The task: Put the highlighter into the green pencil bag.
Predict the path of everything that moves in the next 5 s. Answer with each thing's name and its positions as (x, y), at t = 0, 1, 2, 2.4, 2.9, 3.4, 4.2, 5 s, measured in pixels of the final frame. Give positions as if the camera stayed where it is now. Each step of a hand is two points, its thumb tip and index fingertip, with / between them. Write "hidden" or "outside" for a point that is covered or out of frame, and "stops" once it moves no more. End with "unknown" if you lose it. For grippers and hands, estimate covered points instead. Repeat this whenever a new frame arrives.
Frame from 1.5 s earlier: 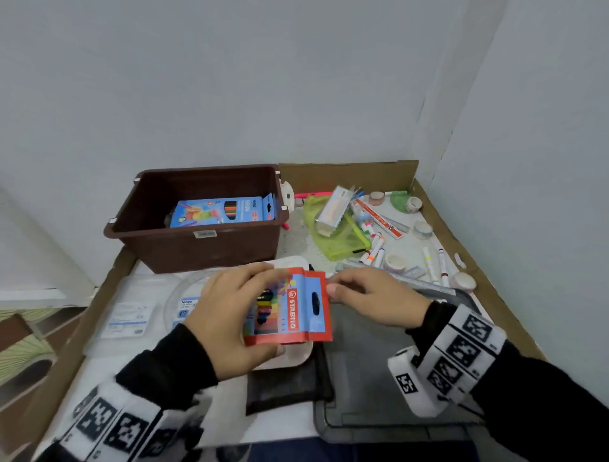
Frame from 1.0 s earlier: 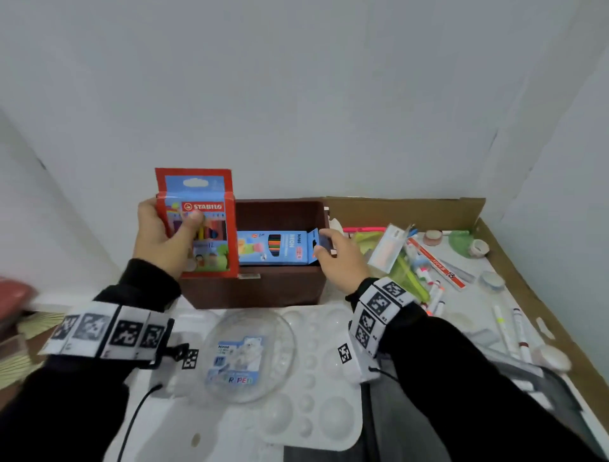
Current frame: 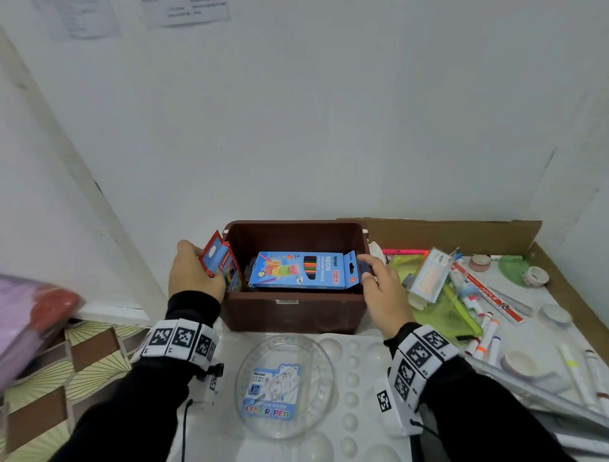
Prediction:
green mesh pencil bag: (440, 305) (440, 305) (440, 305) (440, 309) (525, 331) outside outside outside
left hand: (218, 272)/(200, 256) (232, 263)/(227, 267) (397, 312)/(417, 316) (421, 335)/(416, 313) (406, 326)/(419, 322) (435, 379)/(425, 341) outside/(473, 437) outside
right hand: (367, 271)/(357, 254) (368, 270)/(358, 253) (467, 321)/(462, 314) (474, 319)/(467, 303) (565, 285)/(528, 272) outside (484, 456)/(478, 418) (605, 384)/(582, 367)

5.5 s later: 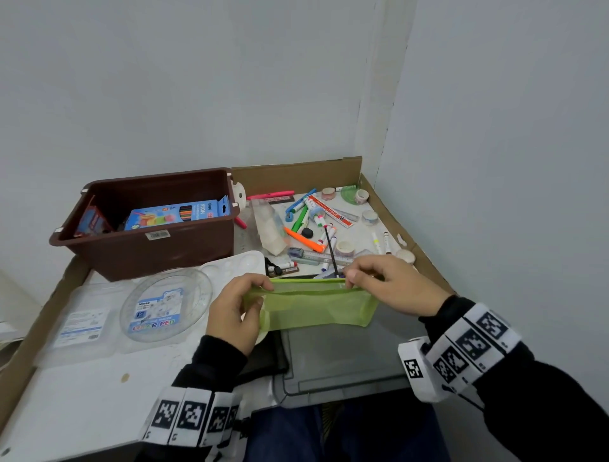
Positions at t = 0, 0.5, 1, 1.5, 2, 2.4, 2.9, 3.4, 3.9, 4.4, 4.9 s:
green mesh pencil bag: (312, 305) (318, 305) (308, 297) (297, 262) (293, 262) (290, 257) (281, 246) (278, 245) (281, 250) (281, 252) (283, 255)
orange highlighter: (304, 240) (304, 240) (304, 240) (304, 240) (301, 229) (311, 253) (296, 276) (300, 277) (303, 281) stops
green highlighter: (300, 219) (300, 219) (300, 219) (300, 219) (300, 219) (300, 219) (300, 219) (296, 226) (297, 228) (298, 231) (293, 203)
left hand: (255, 301)/(272, 291) (279, 306)/(278, 316) (266, 306)/(273, 277) (268, 273)/(270, 257) (263, 276)/(265, 260) (259, 275)/(262, 254) (255, 268)/(254, 249) stops
right hand: (346, 272)/(345, 288) (360, 320)/(334, 269) (355, 291)/(340, 281) (324, 238)/(323, 237) (321, 218)/(327, 221) (330, 242)/(335, 239) (310, 210)/(299, 211) (305, 223)/(295, 223) (301, 216)/(293, 217) (303, 229)/(295, 234) (292, 186)/(291, 184)

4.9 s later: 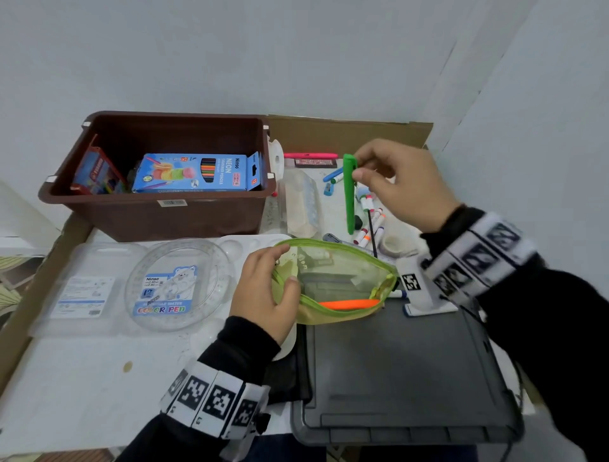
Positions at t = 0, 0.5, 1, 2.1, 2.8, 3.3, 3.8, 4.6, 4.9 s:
green mesh pencil bag: (335, 282) (335, 284) (330, 276) (331, 272) (327, 270) (317, 260) (315, 260) (326, 270) (324, 272)
orange highlighter: (349, 304) (351, 305) (341, 303) (337, 298) (336, 298) (325, 282) (324, 282) (339, 298) (338, 300)
green highlighter: (349, 193) (342, 241) (335, 293) (330, 288) (328, 286) (315, 273) (314, 273) (328, 286) (323, 289)
blue highlighter: (334, 174) (334, 174) (334, 174) (342, 142) (334, 290) (320, 275) (320, 276) (338, 291) (336, 292)
pink highlighter: (310, 155) (310, 155) (310, 155) (310, 155) (310, 155) (306, 155) (307, 161) (338, 234) (325, 280)
left hand: (291, 277)/(292, 244) (289, 276)/(291, 241) (280, 273)/(288, 236) (283, 273)/(289, 236) (286, 276)/(293, 238) (276, 269)/(280, 235) (276, 269)/(280, 235) (283, 270)/(284, 236) (277, 274)/(283, 235)
right hand: (354, 170)/(353, 167) (353, 217)/(347, 210) (356, 183)/(354, 192) (339, 134)/(338, 125) (315, 190)/(313, 194) (329, 159)/(324, 153) (330, 161)/(329, 162) (366, 221)/(364, 230) (319, 210)/(317, 218)

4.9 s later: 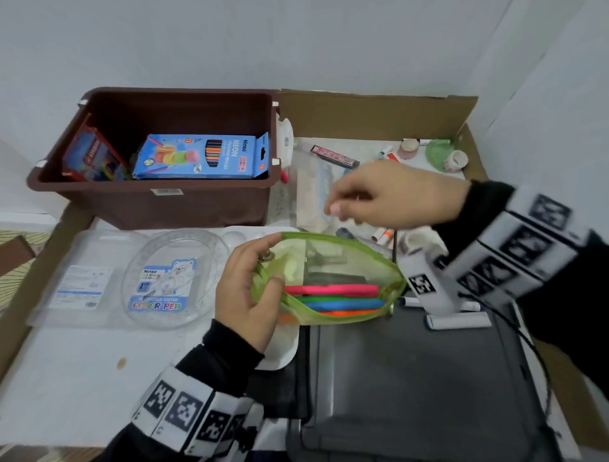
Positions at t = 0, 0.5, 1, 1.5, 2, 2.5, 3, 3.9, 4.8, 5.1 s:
green mesh pencil bag: (330, 279) (330, 276) (330, 274) (333, 280) (332, 279) (340, 294) (332, 312) (365, 422) stops
orange highlighter: (345, 312) (342, 308) (343, 309) (349, 311) (351, 312) (356, 330) (342, 344) (367, 457) outside (387, 461)
green highlighter: (328, 299) (324, 295) (327, 295) (329, 299) (330, 298) (331, 313) hidden hidden hidden hidden
blue highlighter: (343, 305) (343, 300) (342, 299) (346, 302) (347, 302) (352, 320) (349, 336) hidden hidden hidden
pink highlighter: (331, 290) (329, 287) (329, 288) (334, 290) (335, 290) (341, 305) (333, 322) (348, 443) hidden hidden
pink highlighter: (285, 177) (285, 177) hidden hidden hidden (351, 160) (370, 388) hidden hidden hidden
left hand: (277, 278)/(284, 235) (274, 275)/(284, 233) (277, 273)/(284, 232) (284, 280)/(292, 237) (284, 281)/(294, 239) (286, 292)/(298, 256) (274, 314)/(289, 282) (268, 384)/(278, 385) (260, 383)/(259, 382) (261, 381)/(265, 386)
right hand: (329, 205)/(327, 214) (296, 179)/(314, 180) (287, 177)/(310, 155) (302, 172)/(303, 161) (304, 158)/(304, 152) (395, 111)/(387, 122) (402, 323)/(398, 323) (487, 419)/(474, 420) (272, 409)/(282, 414) (299, 423)/(303, 418)

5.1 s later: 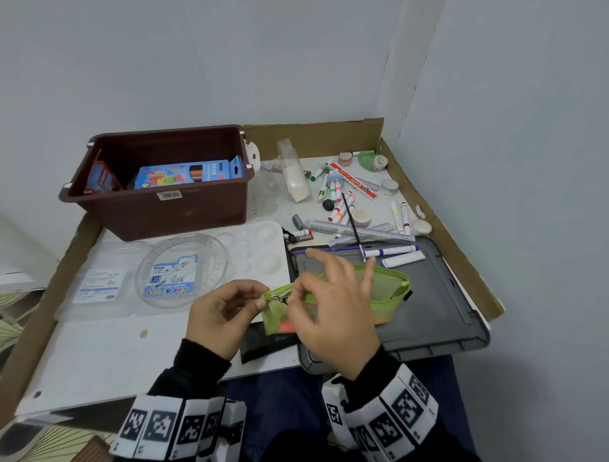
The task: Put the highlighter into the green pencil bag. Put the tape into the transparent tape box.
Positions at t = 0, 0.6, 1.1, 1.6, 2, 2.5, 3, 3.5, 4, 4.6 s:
green mesh pencil bag: (338, 299) (314, 304) (317, 304) (318, 307) (311, 306) (290, 273) (161, 145) (187, 173) (204, 187) (183, 176)
orange highlighter: (354, 323) (320, 324) (323, 323) (322, 324) (318, 325) (292, 295) (173, 165) (187, 188) hidden hidden
blue highlighter: hidden (322, 307) (321, 307) (322, 308) (318, 307) (300, 276) (195, 138) hidden hidden hidden
pink highlighter: hidden (306, 319) (307, 319) (309, 318) (305, 317) (283, 289) (152, 164) (173, 182) hidden hidden
left hand: (262, 303)/(267, 294) (238, 295)/(241, 287) (249, 294)/(249, 283) (253, 294)/(256, 293) (256, 293)/(260, 291) (278, 272)/(273, 255) (139, 135)/(151, 130) (171, 161)/(184, 163) (183, 182)/(197, 178) (213, 184)/(222, 171)
right hand: (292, 299)/(295, 305) (398, 283)/(405, 289) (400, 284)/(401, 291) (406, 272)/(403, 289) (368, 303)/(375, 291) (327, 247)/(335, 243) (243, 141)/(237, 137) (236, 171)/(228, 149) (232, 166)/(230, 147) (268, 206)/(269, 207)

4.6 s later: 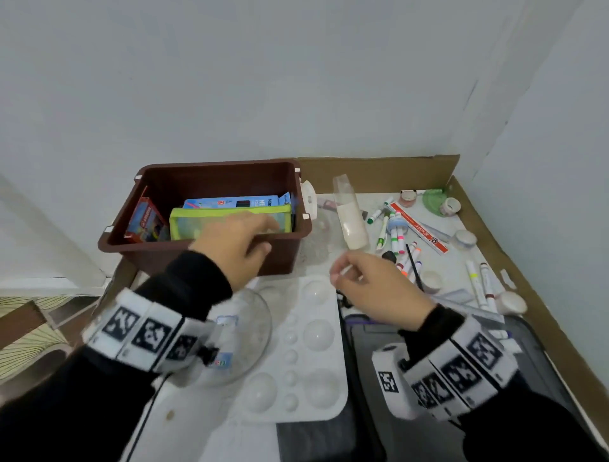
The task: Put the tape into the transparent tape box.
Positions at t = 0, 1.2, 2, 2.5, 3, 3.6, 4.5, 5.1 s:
black mesh pencil bag: (322, 439) (484, 386) (442, 429) (455, 427) (456, 425) (462, 428) (457, 436) (413, 399)
pencil lead case with blue cap: (498, 355) (498, 355) (498, 355) (498, 355) (498, 355) (498, 355) (541, 367) (434, 457)
left hand: (267, 243)/(278, 226) (327, 405)/(328, 358) (374, 409)/(373, 370) (364, 418)/(407, 438) (406, 446)/outside (386, 446)/(395, 394) (389, 455)/(403, 400) (339, 422)/(362, 379)
right hand: (329, 273)/(329, 273) (579, 436)/(561, 421) (552, 454)/(556, 445) outside outside/(531, 411) (558, 361)/(542, 350) (537, 351)/(544, 364) (495, 334)/(487, 338)

